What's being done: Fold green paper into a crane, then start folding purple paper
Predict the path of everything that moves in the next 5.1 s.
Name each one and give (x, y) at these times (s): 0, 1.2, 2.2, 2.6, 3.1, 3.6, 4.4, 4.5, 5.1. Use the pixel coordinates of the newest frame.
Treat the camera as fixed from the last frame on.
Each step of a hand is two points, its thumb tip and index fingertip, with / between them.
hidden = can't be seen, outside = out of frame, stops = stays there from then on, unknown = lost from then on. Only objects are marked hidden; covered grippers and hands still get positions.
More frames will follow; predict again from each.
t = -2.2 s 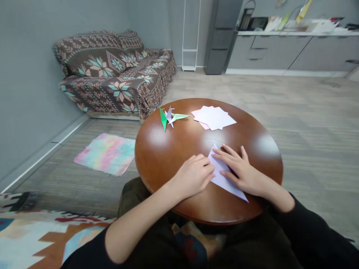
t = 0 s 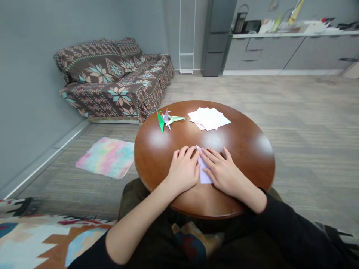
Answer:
left hand: (199, 164)/(202, 151) (196, 163)/(199, 156) (185, 191)/(200, 185) (188, 181)/(202, 181) (190, 180)/(201, 179) (190, 195)/(203, 187) (190, 194)/(203, 187) (189, 192)/(203, 188) (187, 182)/(200, 183)

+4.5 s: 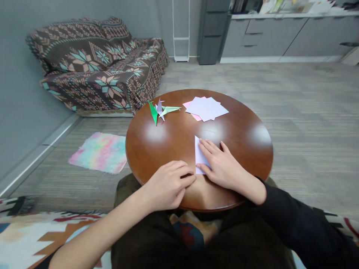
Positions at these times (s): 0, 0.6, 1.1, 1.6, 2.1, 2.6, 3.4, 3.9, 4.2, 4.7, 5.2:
left hand: (184, 187)/(198, 182) (182, 178)/(196, 178) (187, 177)/(199, 175) (184, 176)/(198, 177) (181, 173)/(201, 174) (183, 174)/(200, 175) (183, 175)/(201, 174) (183, 176)/(202, 174) (184, 176)/(202, 174) (186, 174)/(201, 175) (189, 175)/(196, 178)
right hand: (200, 163)/(198, 143) (199, 163)/(198, 144) (201, 163)/(198, 143) (202, 161)/(204, 154) (204, 164)/(203, 153) (204, 164)/(203, 152) (204, 164)/(205, 154) (203, 163)/(206, 155) (203, 163)/(206, 155) (203, 163)/(206, 155) (209, 156)/(196, 149)

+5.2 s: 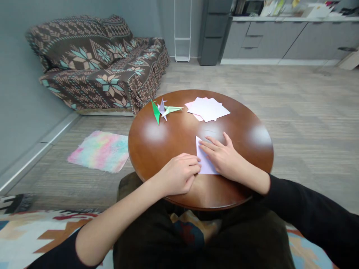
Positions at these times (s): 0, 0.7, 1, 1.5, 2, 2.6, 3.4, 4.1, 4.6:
left hand: (192, 174)/(199, 177) (203, 159)/(204, 143) (203, 156)/(203, 140) (201, 154)/(200, 139) (199, 149)/(194, 136) (200, 151)/(201, 142) (203, 156)/(201, 142) (203, 157)/(200, 140) (203, 156)/(199, 139)
right hand: (211, 156)/(199, 149) (210, 157)/(197, 148) (211, 157)/(198, 148) (211, 157)/(197, 147) (210, 157)/(197, 149) (209, 157)/(197, 147) (205, 160)/(198, 146) (204, 161)/(198, 146) (208, 160)/(202, 146)

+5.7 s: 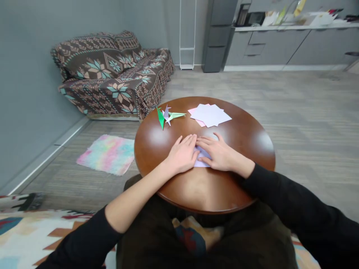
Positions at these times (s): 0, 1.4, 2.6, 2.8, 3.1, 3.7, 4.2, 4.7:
purple paper folded into a triangle: (202, 157) (202, 149) (203, 150) (203, 149) (202, 163) (207, 157) (202, 168) (203, 171)
left hand: (198, 151)/(197, 137) (196, 146)/(199, 135) (196, 146)/(199, 135) (195, 146)/(199, 135) (195, 162)/(189, 156) (204, 153)/(197, 162) (197, 150)/(196, 154) (194, 151)/(195, 152)
right hand: (200, 158)/(193, 144) (209, 144)/(205, 146) (246, 164)/(235, 166) (236, 157)/(229, 152) (218, 163)/(217, 154) (221, 161)/(222, 150) (212, 164)/(215, 172) (210, 170)/(217, 181)

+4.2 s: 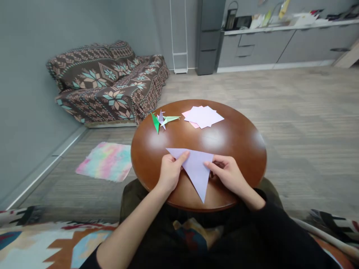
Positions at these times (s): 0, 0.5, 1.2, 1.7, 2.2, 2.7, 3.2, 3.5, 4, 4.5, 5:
purple paper folded into a triangle: (196, 168) (197, 171) (197, 170) (197, 168) (197, 168) (198, 168) (204, 159) (206, 159) (201, 164) stops
left hand: (190, 151)/(190, 155) (187, 152)/(188, 153) (194, 157)/(192, 160) (191, 155)/(189, 156) (191, 154)/(190, 156) (190, 153)/(188, 153) (196, 157)/(203, 155) (194, 156)/(199, 156) (193, 156)/(196, 159) (193, 156)/(196, 161) (193, 156)/(196, 162)
right hand: (204, 164)/(209, 171) (203, 169)/(211, 179) (203, 166)/(212, 177) (205, 163)/(211, 174) (204, 163)/(211, 173) (207, 161)/(214, 172) (206, 161)/(203, 164) (213, 158)/(222, 145) (207, 163)/(204, 163) stops

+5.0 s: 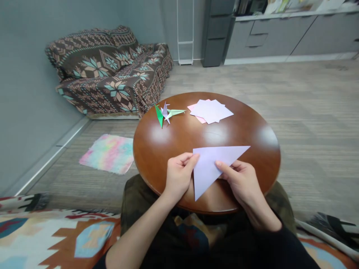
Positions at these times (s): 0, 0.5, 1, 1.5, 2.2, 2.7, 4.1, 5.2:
purple paper folded into a triangle: (210, 164) (219, 170) (211, 188) (212, 189) (212, 192) (212, 193) (209, 189) (212, 177)
left hand: (200, 155)/(203, 161) (209, 172)/(203, 183) (221, 155)/(211, 164) (220, 161)/(212, 169) (215, 158)/(214, 163) (215, 160)/(213, 165) (209, 155)/(209, 161) (207, 163)/(206, 154)
right hand: (216, 164)/(215, 163) (221, 156)/(220, 162) (206, 179)/(211, 183) (206, 180)/(206, 181) (207, 174)/(207, 179) (206, 175)/(208, 181) (201, 185)/(208, 183) (204, 179)/(202, 169)

